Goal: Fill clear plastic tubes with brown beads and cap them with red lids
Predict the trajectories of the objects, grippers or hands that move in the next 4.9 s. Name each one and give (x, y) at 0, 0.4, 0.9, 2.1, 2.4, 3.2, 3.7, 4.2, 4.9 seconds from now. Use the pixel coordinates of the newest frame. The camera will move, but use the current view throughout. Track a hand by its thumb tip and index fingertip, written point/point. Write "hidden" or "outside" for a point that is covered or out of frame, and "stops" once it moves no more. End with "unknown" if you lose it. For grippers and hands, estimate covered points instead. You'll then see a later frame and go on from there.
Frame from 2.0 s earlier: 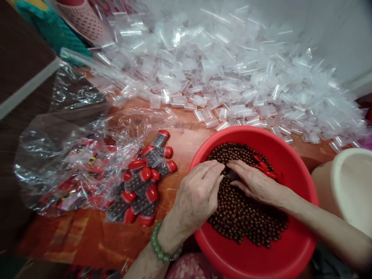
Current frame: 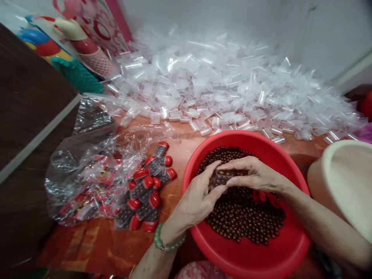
clear plastic tube: (223, 177) (222, 176) (220, 174) (222, 180) (221, 177) (216, 175) (219, 176) (217, 180) (215, 177)
red tube lid: hidden hidden hidden hidden hidden hidden (240, 168) (219, 171) (218, 166)
left hand: (223, 185)/(225, 161) (226, 184)/(232, 167) (228, 181)/(231, 170) (229, 184)/(230, 180) (226, 181)/(228, 174) (223, 178)/(223, 174) (224, 185)/(226, 179) stops
right hand: (226, 186)/(213, 174) (226, 184)/(213, 172) (229, 180)/(221, 169) (225, 189)/(235, 181) (229, 185)/(232, 174) (251, 183)/(248, 182) (240, 169)/(241, 166) (221, 169)/(218, 169) (223, 169)/(222, 170)

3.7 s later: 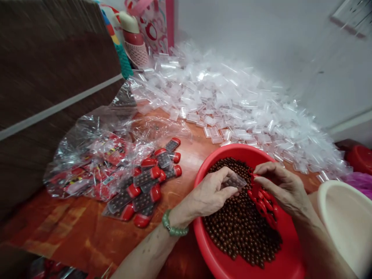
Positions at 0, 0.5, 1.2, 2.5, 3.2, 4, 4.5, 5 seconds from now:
clear plastic tube: (234, 181) (230, 185) (230, 181) (225, 181) (229, 180) (227, 179) (226, 181) (231, 176)
red tube lid: (255, 178) (237, 176) (236, 172) (230, 175) (236, 176) (231, 172) (229, 173) (244, 170)
left hand: (238, 191)/(241, 185) (238, 189)/(240, 185) (237, 186)/(239, 185) (236, 183)/(239, 183) (237, 179)/(244, 179) (235, 183)/(237, 172) (233, 183)/(235, 167) (225, 162)/(227, 156)
right hand: (255, 180)/(256, 177) (239, 175)/(236, 174) (240, 175)/(240, 175) (239, 184)/(232, 180) (239, 181)/(241, 163) (225, 191)/(228, 162) (221, 192)/(224, 161) (241, 175)/(238, 159)

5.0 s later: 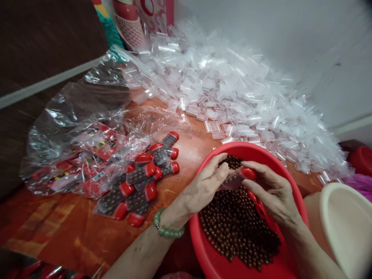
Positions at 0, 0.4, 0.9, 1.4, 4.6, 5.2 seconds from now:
clear plastic tube: (234, 179) (238, 176) (232, 176) hidden (136, 166) (136, 166)
red tube lid: (248, 174) (247, 167) (236, 162) hidden (149, 157) (149, 157)
left hand: (228, 164)/(229, 155) (231, 171)/(229, 154) (234, 181)/(241, 161) unknown
right hand: (244, 178)/(242, 161) (242, 172)/(239, 157) (249, 166)/(240, 160) (236, 177)/(232, 175) unknown

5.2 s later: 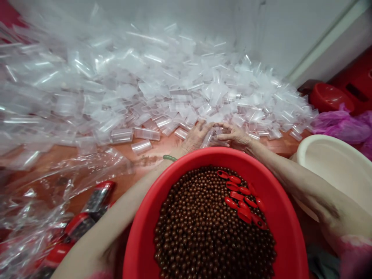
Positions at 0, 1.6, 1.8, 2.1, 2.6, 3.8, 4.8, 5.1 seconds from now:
bunch of empty clear tubes: (214, 137) (204, 201) stops
clear plastic tube: hidden (204, 145) (204, 145) (205, 144) (212, 128) hidden outside outside
left hand: (212, 141)/(212, 123) (170, 172)/(181, 158) (190, 158)/(198, 147) (206, 149)/(208, 139) (209, 130)/(218, 123) (191, 228)/(228, 217) (162, 265)/(165, 231) (169, 262)/(169, 227)

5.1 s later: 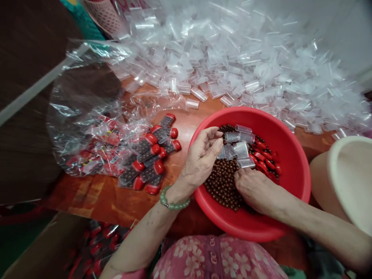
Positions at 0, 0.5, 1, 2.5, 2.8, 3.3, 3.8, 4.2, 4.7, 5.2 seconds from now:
clear plastic tube: (230, 165) (215, 170) (241, 158) (229, 148) (229, 155) (226, 152) stops
left hand: (223, 139)/(222, 131) (214, 132)/(220, 130) (218, 134)/(226, 134) (235, 154)/(240, 148) (237, 161)/(246, 151) (237, 159)/(246, 147) (235, 157)/(247, 143) (236, 157)/(245, 143) (237, 156)/(245, 146) (238, 160)/(245, 157)
right hand: (242, 185)/(237, 185) (214, 180)/(206, 168) (230, 169)/(217, 152) (234, 179)/(231, 183) (251, 143)/(247, 141) (240, 154)/(229, 140) (230, 167)/(225, 139) (229, 171)/(230, 134) (231, 168)/(227, 139) (230, 171)/(222, 146)

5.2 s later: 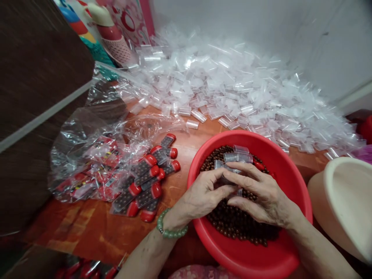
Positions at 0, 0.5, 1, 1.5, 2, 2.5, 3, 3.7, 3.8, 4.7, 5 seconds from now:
clear plastic tube: (228, 181) (231, 181) (226, 176) (220, 169) (221, 178) (222, 179) (217, 174) (218, 174) (220, 172) (225, 177) (224, 177)
red tube lid: hidden hidden hidden hidden hidden (269, 161) (237, 172) (230, 170) (234, 165) (227, 168) (227, 167)
left hand: (239, 187)/(245, 183) (241, 198)/(247, 173) (234, 183)/(239, 177) (227, 173)/(231, 166) (226, 166)/(232, 180) (239, 192)/(236, 173) (234, 176)/(232, 168) (232, 180)/(235, 168) (231, 179)/(235, 166) (233, 184)/(236, 186) (234, 183)/(238, 185)
right hand: (231, 198)/(223, 173) (234, 193)/(223, 170) (228, 193)/(218, 167) (255, 172)/(247, 155) (251, 181)/(251, 182) (268, 162)/(264, 156) (248, 168)/(240, 163) (235, 177)/(225, 159) (239, 171)/(231, 155) (236, 175)/(222, 158) (220, 192)/(222, 155)

